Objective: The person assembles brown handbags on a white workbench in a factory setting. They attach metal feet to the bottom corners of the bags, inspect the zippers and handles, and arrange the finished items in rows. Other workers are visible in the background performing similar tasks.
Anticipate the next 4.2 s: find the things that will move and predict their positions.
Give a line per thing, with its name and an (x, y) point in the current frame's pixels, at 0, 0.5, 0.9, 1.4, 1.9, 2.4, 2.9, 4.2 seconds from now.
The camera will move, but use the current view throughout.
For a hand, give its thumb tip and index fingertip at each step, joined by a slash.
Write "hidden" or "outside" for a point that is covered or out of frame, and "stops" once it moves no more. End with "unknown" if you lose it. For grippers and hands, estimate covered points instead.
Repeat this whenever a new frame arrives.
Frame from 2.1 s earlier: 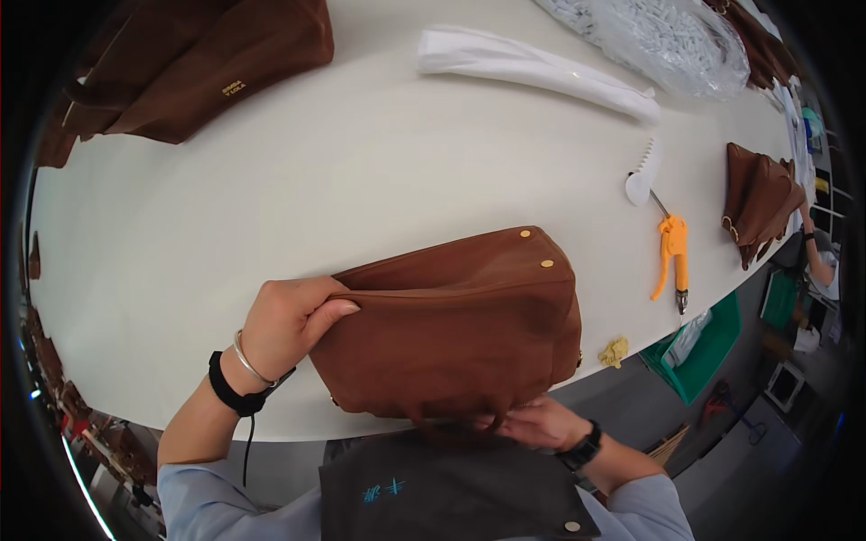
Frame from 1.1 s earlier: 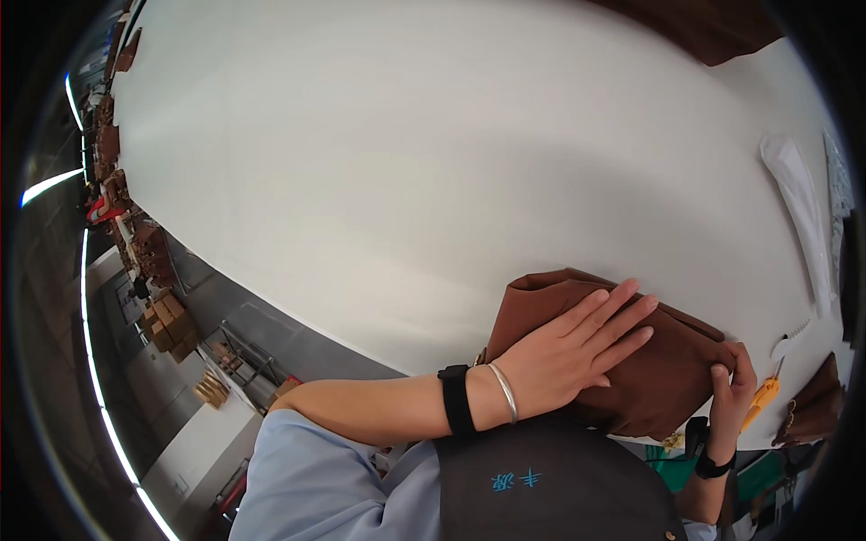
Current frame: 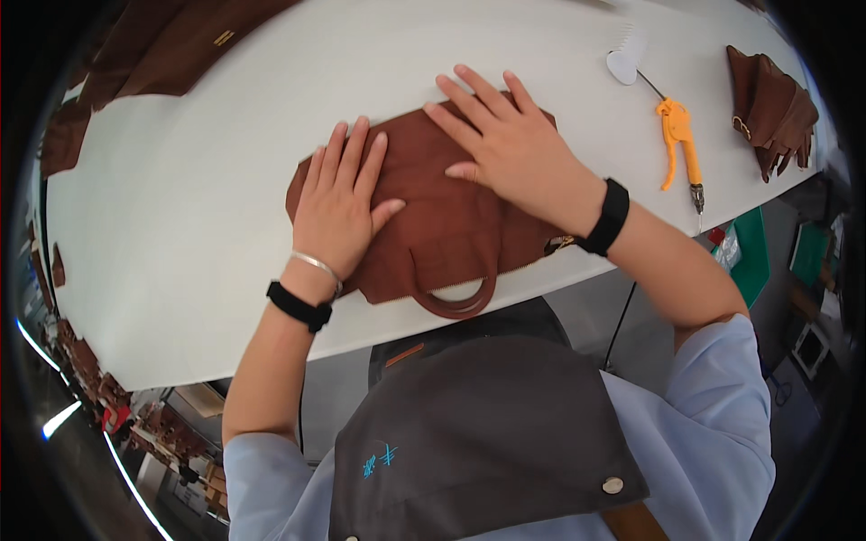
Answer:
brown handbag: (426, 210) (425, 201) (428, 161) (417, 173) (417, 180) (418, 191) (409, 199) (430, 148)
left hand: (393, 202)/(382, 134) (465, 314)/(469, 296) (452, 306)/(456, 293) (522, 270)/(532, 255) (553, 256)/(546, 241) (547, 261)/(540, 259) (515, 267)/(505, 266) (396, 274)/(393, 275)
right hand: (453, 166)/(436, 108) (452, 141)/(439, 82) (597, 208)/(590, 193) (567, 240)/(574, 219) (563, 258)/(550, 249) (587, 248)/(580, 239) (570, 258)/(562, 251) (630, 123)/(635, 118)

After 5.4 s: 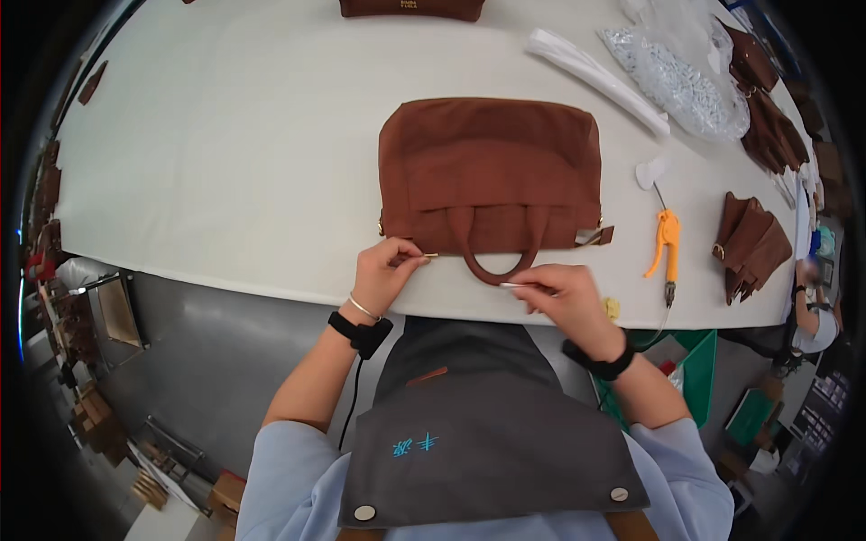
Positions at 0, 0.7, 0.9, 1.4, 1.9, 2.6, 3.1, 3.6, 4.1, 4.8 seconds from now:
brown handbag: (490, 173) (492, 173) (489, 174) (494, 173) (493, 173) (494, 161) (493, 154) (499, 155) (498, 157) (502, 149)
white paper handle tie: (648, 172) (648, 172) (648, 172) (648, 172) (648, 172) (648, 172) (648, 172) (648, 172) (585, 210) (475, 274)
small white zipper-pull sleeve: (509, 285) (436, 260) (430, 258) (423, 254) (408, 245) hidden hidden hidden hidden hidden
left hand: (421, 261)/(415, 257) (418, 253)/(414, 256) (415, 252)/(414, 254) (411, 249)/(411, 249) (422, 248)/(417, 239) (416, 238)/(416, 229) (407, 213)/(410, 205) (470, 271)/(470, 254) (480, 275)/(490, 261) (484, 261)/(492, 249)
right hand: (523, 285)/(521, 276) (452, 269)/(453, 268) (447, 267)/(448, 268) (432, 268)/(436, 260) (572, 239)/(575, 233) (583, 224)/(583, 229) (573, 213)/(566, 208) (560, 209)/(554, 207) (652, 186)/(643, 166) (482, 255)/(479, 240)

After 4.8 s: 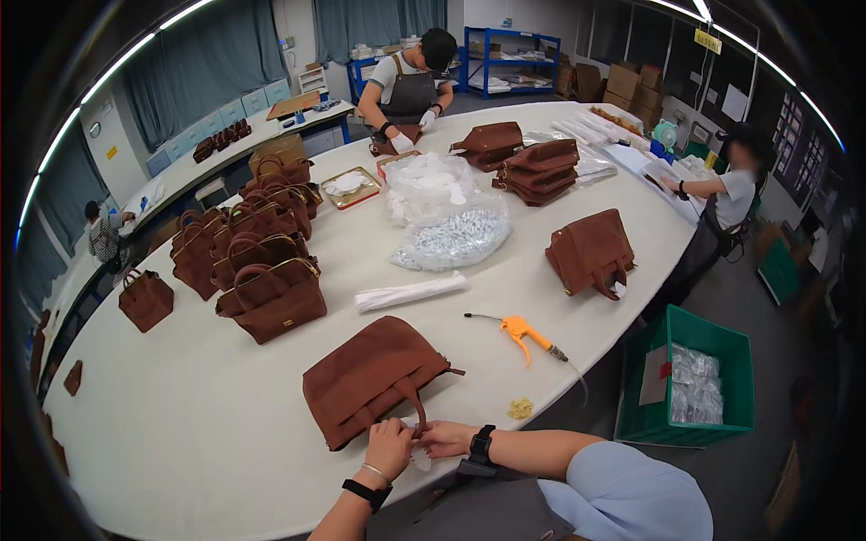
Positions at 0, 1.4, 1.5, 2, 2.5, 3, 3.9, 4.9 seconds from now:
brown handbag: (375, 379) (374, 384) (374, 384) (372, 384) (369, 386) (371, 385) (393, 393) (617, 232)
white paper handle tie: (421, 454) (412, 442) (413, 442) (417, 444) (420, 443) (417, 443) (432, 454) (622, 295)
left hand: (414, 442)/(412, 433) (405, 437)/(402, 437) (408, 440)/(406, 440) (414, 440)/(412, 439) (415, 437)/(415, 436) (388, 423)/(385, 419) (358, 370)/(348, 376) (515, 231)/(511, 242)
right hand: (417, 442)/(408, 435) (417, 436)/(422, 441) (419, 435)/(423, 441) (423, 433)/(424, 439) (428, 437)/(430, 442) (450, 412)/(454, 416) (425, 433)/(426, 435) (613, 296)/(610, 299)

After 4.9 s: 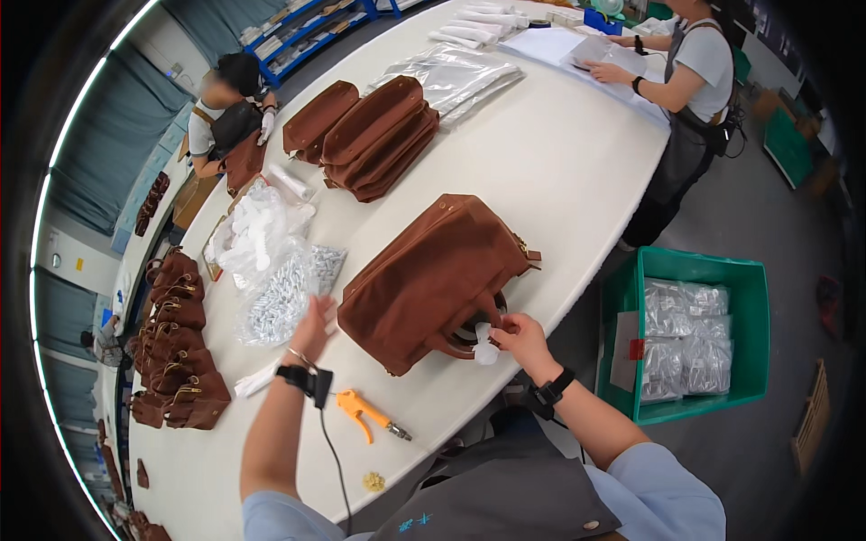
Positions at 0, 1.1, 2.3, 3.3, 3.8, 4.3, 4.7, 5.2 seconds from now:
brown handbag: (430, 277) (525, 150) (478, 210) stops
white paper handle tie: (484, 349) (571, 214) hidden hidden hidden hidden hidden hidden
stack of flattened brown handbags: (436, 308) (534, 176) (525, 176) stops
left hand: (317, 292)/(335, 289) (450, 227)/(461, 236) outside outside outside outside outside outside
right hand: (489, 330)/(495, 325) (586, 198)/(585, 201) (305, 492)/(302, 483) outside outside outside outside outside

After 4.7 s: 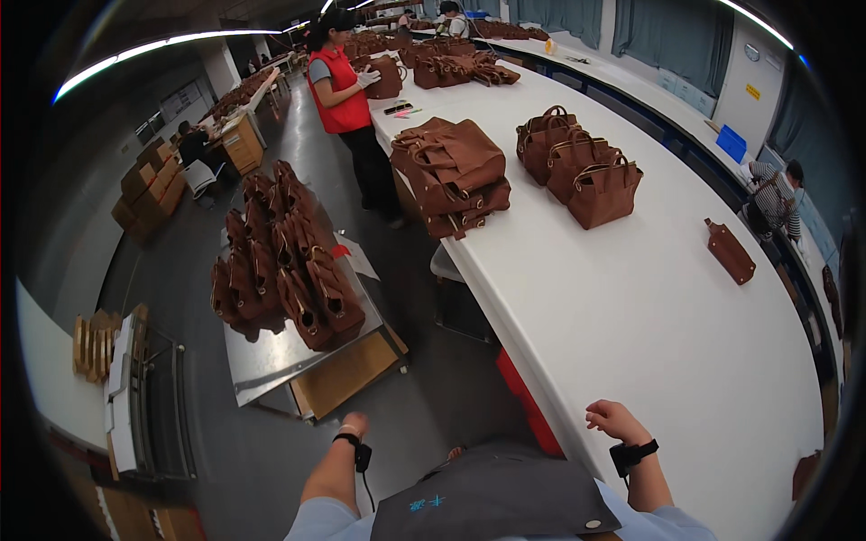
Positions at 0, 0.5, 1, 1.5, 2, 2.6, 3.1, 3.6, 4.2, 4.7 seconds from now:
bunch of four brown handbags: (579, 169) (579, 169) (579, 169) (579, 169) (580, 169) (585, 165) (596, 154) (658, 429) hidden hidden
left hand: (376, 423)/(376, 424) (421, 166)/(418, 157) (451, 177)/(453, 161) (454, 150)/(457, 147) (562, 126)/(554, 117) (580, 141)/(577, 138) (609, 153)/(616, 143) (665, 424)/(693, 405) unknown
right hand: (594, 416)/(594, 415) (586, 306)/(588, 306) (577, 281)/(578, 280) (612, 225)/(610, 229) (623, 162)/(621, 168) (592, 139)/(588, 144) (613, 150)/(613, 156) (671, 439)/(672, 441) unknown

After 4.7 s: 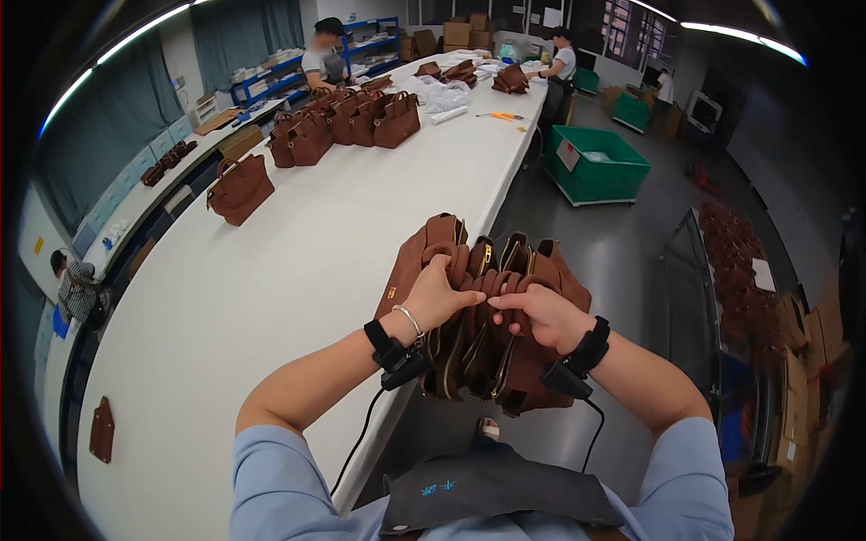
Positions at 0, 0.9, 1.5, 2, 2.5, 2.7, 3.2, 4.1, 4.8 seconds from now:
bunch of four brown handbags: (484, 318) (441, 161) (448, 157) (429, 154) stops
small brown handbag: (101, 430) (101, 430) (101, 430) (101, 430) (101, 430) (101, 430) (101, 430) (103, 431) (195, 514)
left hand: (480, 296)/(454, 269) (436, 133)/(428, 140) (440, 138)/(421, 140) (391, 237)/(387, 239) (337, 473)/(337, 472) (304, 529)/(305, 528) outside outside outside
right hand: (493, 301)/(495, 300) (448, 121)/(454, 130) (468, 109)/(471, 113) unknown

